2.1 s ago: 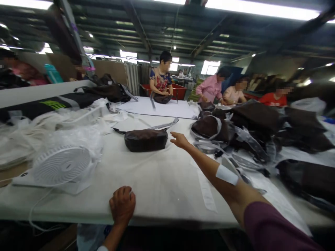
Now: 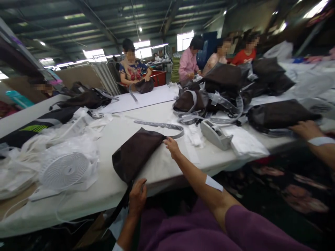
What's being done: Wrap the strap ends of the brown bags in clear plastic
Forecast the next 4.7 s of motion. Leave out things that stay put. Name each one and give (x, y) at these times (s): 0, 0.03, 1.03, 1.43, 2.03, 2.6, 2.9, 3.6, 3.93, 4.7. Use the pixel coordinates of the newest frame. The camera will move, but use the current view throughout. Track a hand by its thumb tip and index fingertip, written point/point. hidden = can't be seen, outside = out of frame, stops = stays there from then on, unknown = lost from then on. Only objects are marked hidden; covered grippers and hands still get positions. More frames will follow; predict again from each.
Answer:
clear plastic strip: hidden hidden (171, 179) (174, 184) (170, 183) (175, 200) (169, 199) (166, 195) (165, 200) (162, 203)
left hand: (144, 186)/(146, 181) (145, 186)/(147, 181) (173, 186)/(175, 185) (173, 186)/(175, 184) (166, 188)/(167, 182) (164, 194)/(164, 195) unknown
right hand: (166, 142)/(166, 138) (167, 143)/(167, 138) (179, 189)/(173, 186) (176, 182)/(176, 183) (171, 183)/(175, 185) (170, 193)/(173, 194) (166, 194)/(169, 195) (161, 192)/(164, 193) (159, 196)/(163, 196) (152, 195)/(157, 198)

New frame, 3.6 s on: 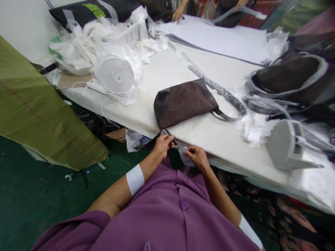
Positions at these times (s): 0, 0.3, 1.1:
clear plastic strip: (185, 155) (182, 158) (179, 158)
right hand: (184, 151)/(186, 153) (181, 152)/(183, 155) (177, 148)/(178, 153)

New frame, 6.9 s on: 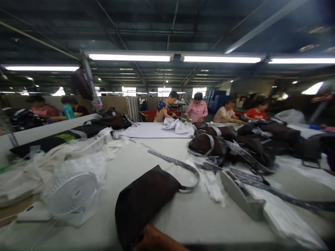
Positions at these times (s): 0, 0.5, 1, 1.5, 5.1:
brown bag with strap: hidden (147, 196) (147, 197) (147, 196) (144, 204)
right hand: (133, 248)/(132, 234) (131, 248)/(137, 243) outside/(138, 250) outside (270, 207)/(273, 209)

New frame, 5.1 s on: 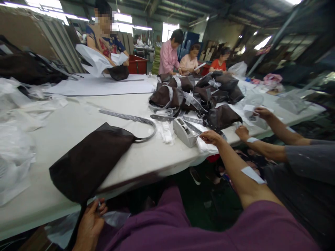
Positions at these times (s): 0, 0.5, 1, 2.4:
brown bag with strap: (92, 162) (82, 165) (96, 163) (81, 168)
clear plastic strip: (114, 218) (101, 229) (85, 246) (84, 242)
left hand: (100, 199)/(97, 202) (97, 202)/(93, 206) (71, 212)/(67, 221) (63, 227)/(65, 227)

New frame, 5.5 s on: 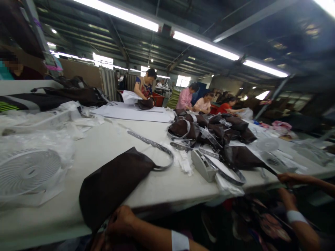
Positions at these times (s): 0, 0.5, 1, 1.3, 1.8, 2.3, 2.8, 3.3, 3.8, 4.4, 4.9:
brown bag with strap: (115, 184) (121, 175) (122, 174) (122, 173) (123, 174) (121, 176) (121, 176) (121, 177) (123, 175) (126, 173) (126, 172)
clear plastic strip: hidden outside outside outside outside outside (137, 243) (136, 246) (133, 245) (129, 234) (126, 227)
right hand: (108, 232)/(110, 226) (118, 227)/(115, 230) (116, 225)/(118, 229) (116, 228)/(118, 232) (124, 220)/(124, 220) (114, 234)/(119, 233) (118, 227)/(122, 228) (119, 233)/(121, 232) (119, 229)/(123, 234) (126, 228)/(128, 236) (127, 228)/(127, 222)

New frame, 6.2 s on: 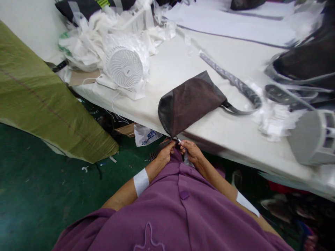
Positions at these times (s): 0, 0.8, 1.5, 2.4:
clear plastic strip: (186, 156) (180, 142) (182, 141) (185, 142)
left hand: (177, 142)/(173, 144) (183, 142)/(180, 143) (185, 142)/(181, 143) (185, 142)/(183, 141)
right hand: (181, 143)/(180, 145) (183, 143)/(183, 148) (183, 145)/(183, 147) (186, 144)/(186, 137)

